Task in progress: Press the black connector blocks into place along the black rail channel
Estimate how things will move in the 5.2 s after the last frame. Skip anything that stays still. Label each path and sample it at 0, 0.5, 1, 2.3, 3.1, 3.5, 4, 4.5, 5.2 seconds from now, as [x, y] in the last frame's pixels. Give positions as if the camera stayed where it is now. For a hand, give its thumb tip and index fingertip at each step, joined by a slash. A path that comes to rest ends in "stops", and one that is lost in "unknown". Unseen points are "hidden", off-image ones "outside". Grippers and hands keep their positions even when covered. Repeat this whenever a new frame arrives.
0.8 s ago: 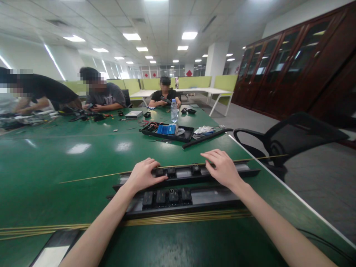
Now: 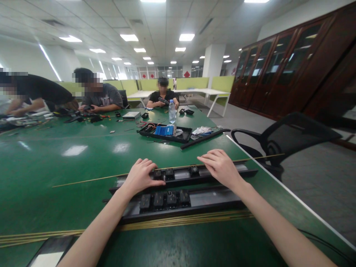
right hand: [205, 163]/[197, 159] [201, 167]/[195, 166] [202, 167]/[195, 166] [203, 165]/[201, 165] [206, 165]/[204, 166] [208, 164]/[206, 165] [211, 164]/[209, 165] [216, 163]/[215, 164] [225, 161]/[224, 163]

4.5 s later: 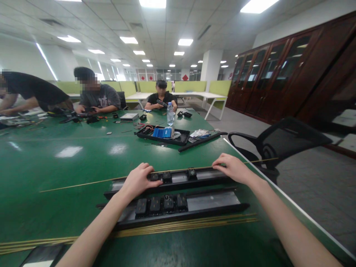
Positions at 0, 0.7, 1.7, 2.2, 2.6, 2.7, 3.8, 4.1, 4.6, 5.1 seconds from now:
right hand: [214, 166]/[212, 167] [222, 164]/[221, 166] [236, 162]/[235, 163] [233, 158]/[231, 157] [211, 163]/[206, 160] [206, 166]/[199, 161] [198, 170]/[191, 169] stops

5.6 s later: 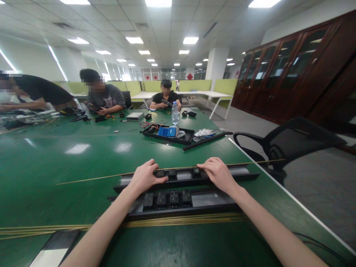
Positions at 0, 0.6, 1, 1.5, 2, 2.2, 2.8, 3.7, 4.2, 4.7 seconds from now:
right hand: [204, 167]/[197, 166] [206, 167]/[199, 166] [207, 167]/[199, 166] [208, 166]/[203, 167] [213, 166]/[209, 167] [214, 166]/[212, 166] [222, 165]/[220, 166] [232, 163]/[231, 164] [235, 163]/[233, 164] [240, 162]/[238, 163]

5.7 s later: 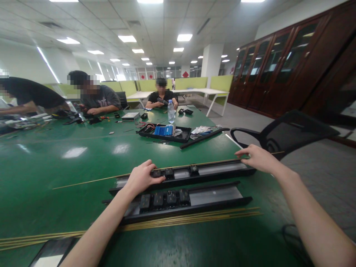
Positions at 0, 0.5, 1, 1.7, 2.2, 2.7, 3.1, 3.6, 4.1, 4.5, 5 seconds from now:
right hand: [242, 158]/[236, 155] [214, 160]/[207, 155] [202, 165]/[193, 158] [199, 166]/[192, 163] [200, 166]/[195, 165] [200, 165]/[194, 164] [200, 165]/[193, 164] [200, 165]/[194, 164] [201, 166]/[193, 164] [201, 165]/[194, 164] [204, 164]/[196, 164]

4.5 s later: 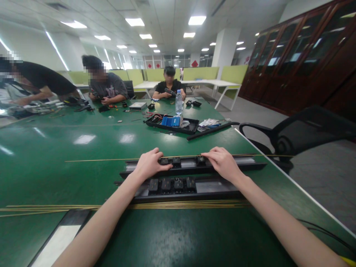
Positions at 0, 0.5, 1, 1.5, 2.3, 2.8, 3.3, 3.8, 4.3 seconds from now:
right hand: [209, 156]/[202, 155] [212, 156]/[204, 155] [214, 155]/[207, 155] [217, 154]/[214, 155] [229, 154]/[227, 155] [235, 154]/[234, 155] [240, 153]/[239, 154] [245, 153]/[245, 154] [244, 151]/[241, 149]

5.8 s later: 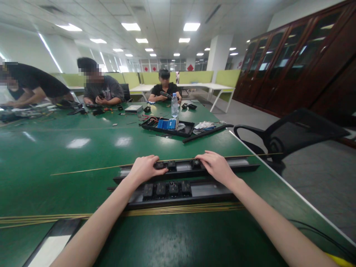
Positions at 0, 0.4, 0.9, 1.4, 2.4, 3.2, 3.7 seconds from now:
right hand: [202, 160]/[194, 158] [202, 159]/[195, 159] [202, 159]/[195, 159] [202, 159]/[195, 159] [203, 158]/[197, 159] [205, 158]/[201, 159] [208, 158]/[206, 159]

